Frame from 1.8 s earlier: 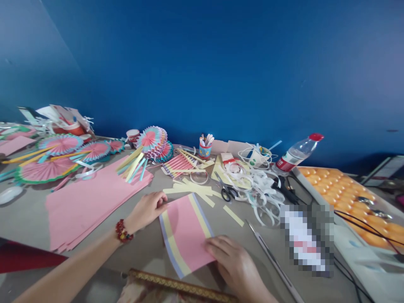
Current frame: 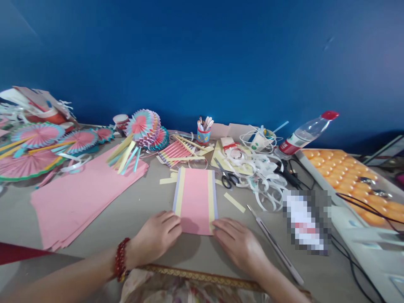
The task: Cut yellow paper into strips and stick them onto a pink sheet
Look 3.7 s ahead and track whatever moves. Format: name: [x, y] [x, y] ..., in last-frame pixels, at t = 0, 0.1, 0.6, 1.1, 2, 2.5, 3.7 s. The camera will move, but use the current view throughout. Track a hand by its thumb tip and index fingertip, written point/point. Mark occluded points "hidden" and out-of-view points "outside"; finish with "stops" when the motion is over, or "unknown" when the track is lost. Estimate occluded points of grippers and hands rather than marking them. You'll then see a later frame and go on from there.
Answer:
left hand: [177, 231]/[178, 235] [177, 232]/[178, 234] [177, 229]/[177, 231] [177, 228]/[174, 234] [176, 220]/[177, 226] [174, 219]/[176, 224] [173, 219]/[173, 224]
right hand: [220, 235]/[214, 235] [223, 235]/[215, 236] [224, 233]/[215, 234] [224, 235]/[216, 236] [222, 228]/[219, 233] [222, 225]/[222, 232] [221, 227]/[223, 232]

